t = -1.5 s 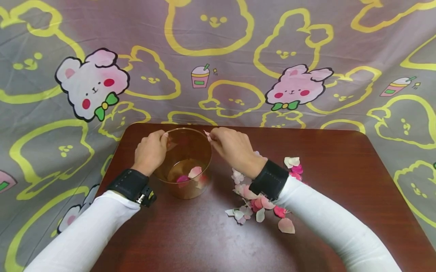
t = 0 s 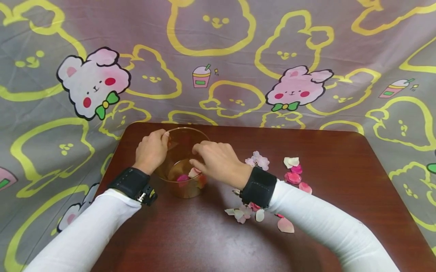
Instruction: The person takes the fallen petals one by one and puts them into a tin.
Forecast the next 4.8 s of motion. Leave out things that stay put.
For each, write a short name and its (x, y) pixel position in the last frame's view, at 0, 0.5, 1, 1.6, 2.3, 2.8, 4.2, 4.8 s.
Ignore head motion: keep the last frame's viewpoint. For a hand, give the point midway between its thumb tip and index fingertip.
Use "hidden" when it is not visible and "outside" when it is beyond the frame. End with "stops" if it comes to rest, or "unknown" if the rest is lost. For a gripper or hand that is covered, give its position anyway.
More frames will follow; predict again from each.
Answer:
right hand: (185, 157) (185, 159) (187, 162) (199, 169) (221, 173) (232, 177) (241, 187) (240, 183)

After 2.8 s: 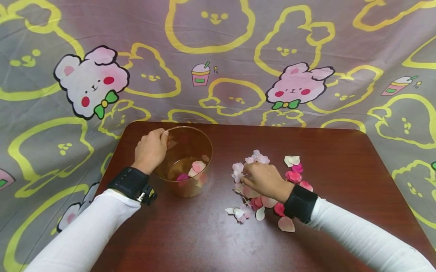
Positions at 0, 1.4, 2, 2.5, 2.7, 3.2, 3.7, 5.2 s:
pale pink petal: (250, 191) (252, 190) (250, 187) (245, 181) (243, 180) (234, 175) (227, 165) (202, 154)
right hand: (232, 176) (241, 186) (240, 183) (235, 178) (234, 178) (228, 172) (221, 163) (198, 151)

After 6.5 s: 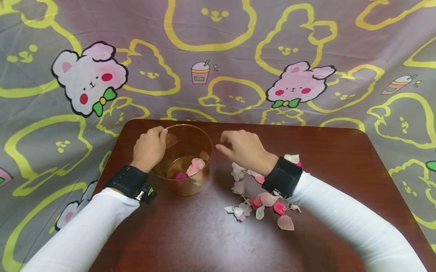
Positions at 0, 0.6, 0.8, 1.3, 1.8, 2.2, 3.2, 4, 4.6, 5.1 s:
cream white petal: (292, 158) (292, 158) (292, 158) (292, 158) (292, 158) (292, 158) (291, 161) (284, 156) (275, 154) (259, 156)
right hand: (210, 145) (232, 145) (239, 145) (260, 147) (277, 148) (284, 154) (285, 156) (279, 150) (269, 148) (255, 149)

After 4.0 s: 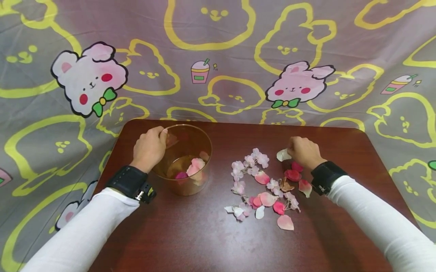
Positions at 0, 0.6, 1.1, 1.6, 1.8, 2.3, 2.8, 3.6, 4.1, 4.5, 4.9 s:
cream white petal: (284, 155) (274, 153) (259, 155) (248, 157) (243, 154) (226, 155) (213, 156) (197, 157) (197, 180) stops
right hand: (279, 149) (269, 147) (255, 149) (243, 150) (239, 148) (224, 149) (211, 149) (197, 152) (199, 158) (209, 163) (222, 166)

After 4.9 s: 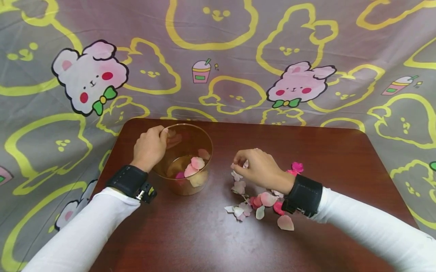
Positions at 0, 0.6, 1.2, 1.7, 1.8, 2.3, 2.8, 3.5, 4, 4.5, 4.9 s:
pale pink petal: (268, 199) (268, 199) (268, 199) (268, 199) (267, 199) (266, 198) (264, 192) (254, 182) (241, 174) (234, 163) (229, 155)
right hand: (223, 166) (241, 173) (249, 184) (252, 193) (252, 193) (252, 191) (253, 187) (244, 177) (233, 169) (229, 157) (225, 149)

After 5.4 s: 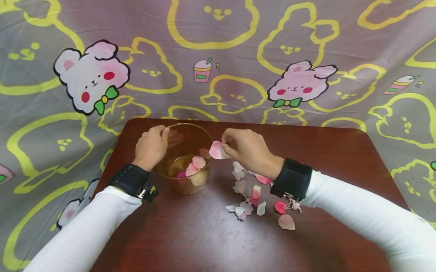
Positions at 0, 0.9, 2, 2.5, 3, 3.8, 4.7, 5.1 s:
pale pink petal: (219, 150) (203, 152) (198, 179) stops
right hand: (215, 145) (200, 146) (214, 156) (230, 166) (244, 186) (262, 213) (266, 213) (266, 212)

